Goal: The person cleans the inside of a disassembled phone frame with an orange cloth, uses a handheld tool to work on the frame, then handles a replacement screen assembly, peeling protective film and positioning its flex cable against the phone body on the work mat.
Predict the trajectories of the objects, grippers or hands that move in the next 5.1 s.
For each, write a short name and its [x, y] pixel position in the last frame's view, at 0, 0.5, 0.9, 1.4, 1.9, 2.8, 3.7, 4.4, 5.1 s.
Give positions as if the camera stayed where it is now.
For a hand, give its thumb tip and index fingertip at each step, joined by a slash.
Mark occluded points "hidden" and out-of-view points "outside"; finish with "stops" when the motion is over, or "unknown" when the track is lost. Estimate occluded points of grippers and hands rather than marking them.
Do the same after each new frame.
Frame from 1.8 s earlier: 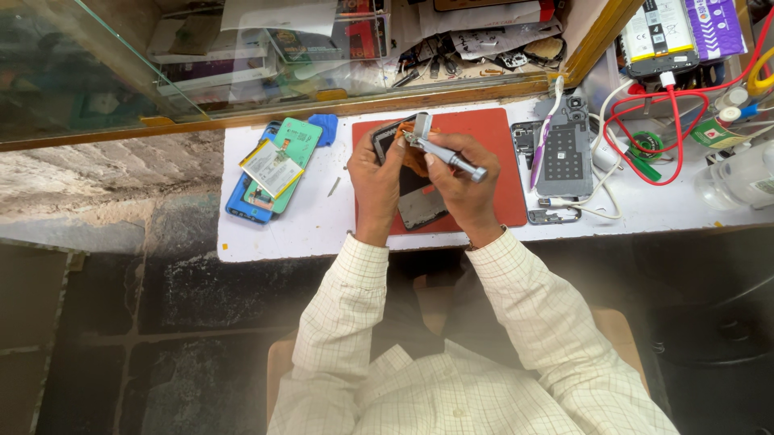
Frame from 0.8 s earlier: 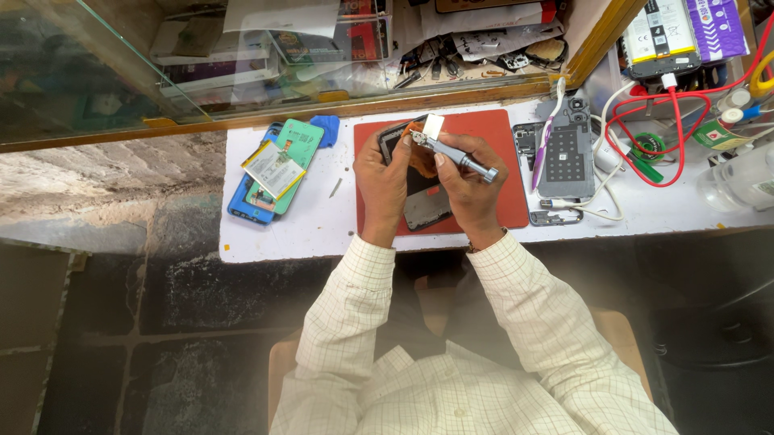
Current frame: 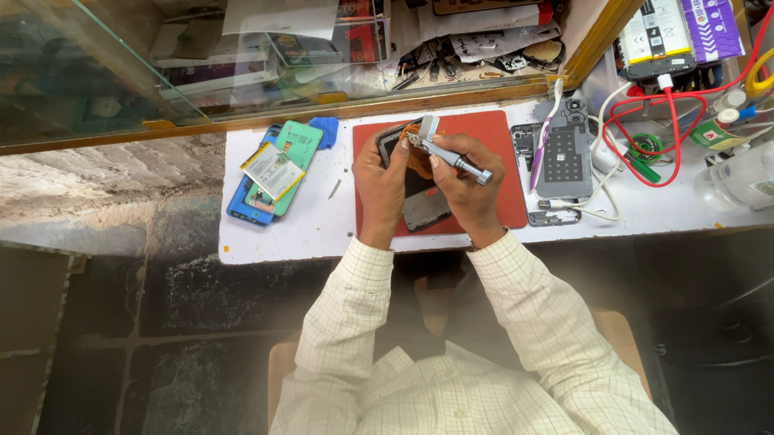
gray handheld rotary tool: [451, 158] [456, 157] [456, 156] [462, 162] [452, 158] [454, 157] [458, 162] [450, 159] [476, 162]
small metal razor blade: [428, 127] [430, 126] [430, 125] [436, 132] [429, 126] [429, 125] [432, 130] [429, 126] [448, 131]
right hand: [435, 159]/[438, 141] [437, 160]/[439, 141] [436, 158]/[438, 140] [445, 161]/[449, 145] [435, 158]/[439, 142] [435, 158]/[438, 141] [441, 161]/[446, 145] [434, 159]/[439, 141] [455, 162]/[460, 145]

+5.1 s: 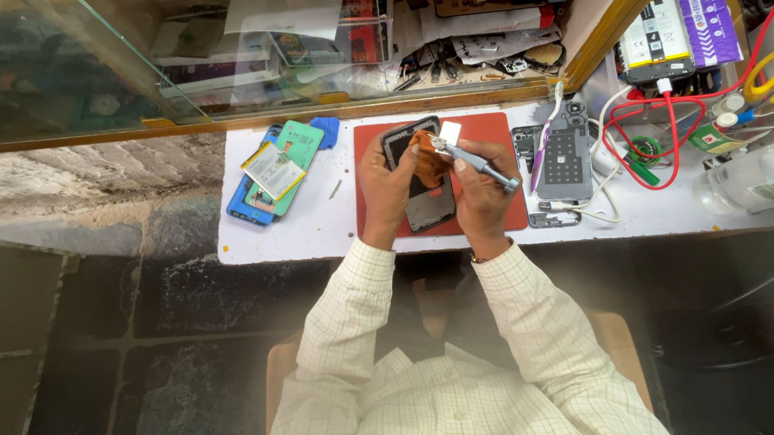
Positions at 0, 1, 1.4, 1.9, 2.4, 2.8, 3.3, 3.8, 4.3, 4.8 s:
gray handheld rotary tool: [478, 163] [452, 163] [453, 163] [455, 161] [452, 162] [459, 169] [454, 162] [451, 162] [460, 167] [454, 163]
small metal razor blade: [450, 132] [432, 128] [431, 129] [434, 127] [431, 128] [439, 136] [434, 127] [431, 127] [438, 136] [433, 129]
right hand: [457, 163]/[462, 146] [435, 161]/[441, 144] [437, 162]/[440, 145] [437, 161]/[442, 143] [437, 160]/[442, 144] [443, 166]/[449, 151] [436, 162]/[442, 144] [435, 161]/[439, 144] [443, 166]/[447, 151] [436, 162]/[441, 145]

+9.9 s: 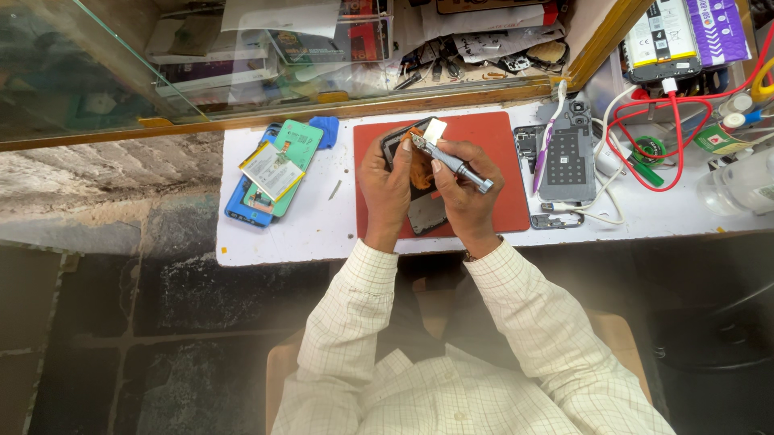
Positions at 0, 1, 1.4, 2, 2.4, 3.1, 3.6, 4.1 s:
disassembled phone frame: [416, 186] [414, 187] [418, 180] [422, 182] [401, 183] [414, 186] [415, 186] [390, 168]
orange cloth: [420, 168] [416, 165] [425, 152] [440, 157] [555, 151] [560, 154] [560, 154] hidden
gray handheld rotary tool: [455, 163] [463, 164] [486, 136] [459, 151] [572, 134] [573, 153] [573, 153] hidden
small metal razor blade: [434, 129] [433, 135] [433, 133] [433, 130] [432, 131] [433, 130] [433, 141] [525, 141]
left hand: [406, 143]/[409, 135] [402, 144]/[405, 137] [398, 138]/[403, 134] [388, 144]/[400, 140] [384, 139]/[383, 132] [400, 186]/[379, 157] [457, 234]/[393, 189] [416, 210]/[368, 184]
right hand: [437, 162]/[443, 145] [452, 159]/[453, 149] [472, 130]/[464, 136] [448, 156]/[459, 148] [564, 153]/[581, 133] [419, 136]/[436, 119] [431, 134]/[444, 125] [524, 130]/[535, 118]

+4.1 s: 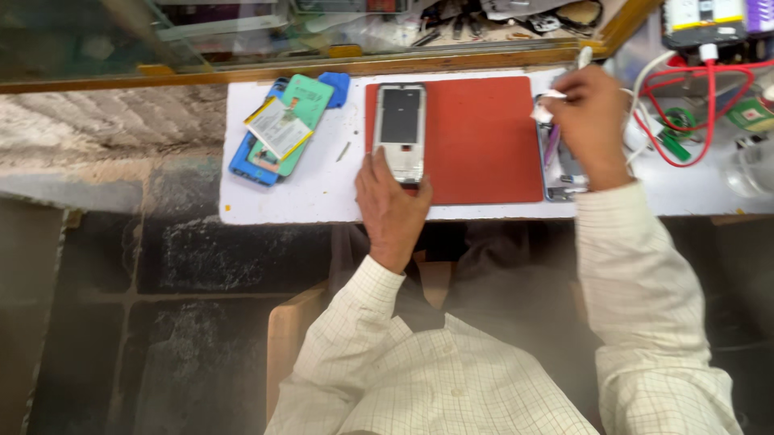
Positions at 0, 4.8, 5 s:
left hand: [424, 179]/[377, 148] [421, 189]/[379, 170] [421, 188]/[381, 169]

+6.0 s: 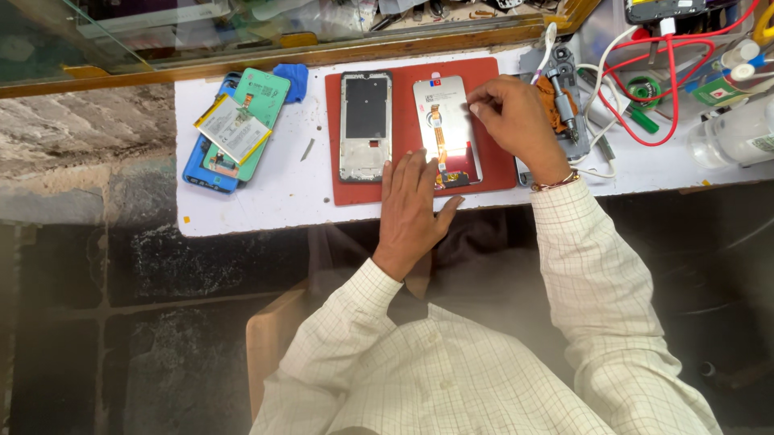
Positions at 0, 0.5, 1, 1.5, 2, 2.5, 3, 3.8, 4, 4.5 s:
replacement screen with flex cable: [446, 133] [445, 132] [446, 131] [444, 129] [443, 128] [444, 131] [445, 133] [469, 118] [470, 110] [442, 271]
red protective film: [458, 162] [454, 163] [455, 168] [451, 171] [444, 170] [491, 176] hidden hidden hidden hidden
left hand: [459, 198]/[434, 159] [454, 195]/[433, 159] [453, 193]/[447, 184] [440, 202]/[445, 184] [434, 202]/[441, 181] [435, 202]/[441, 189] [440, 208]/[444, 197] [502, 147]/[504, 140] [529, 150]/[529, 127] [458, 223]/[462, 201]
right hand: [474, 103]/[471, 97] [475, 142]/[465, 135] [480, 143]/[470, 141] [467, 149]/[472, 145] [460, 173]/[468, 169] [526, 187]/[513, 179] [538, 252]/[532, 241] [450, 178]/[444, 153] [481, 160]/[466, 136] [467, 246]/[453, 234]

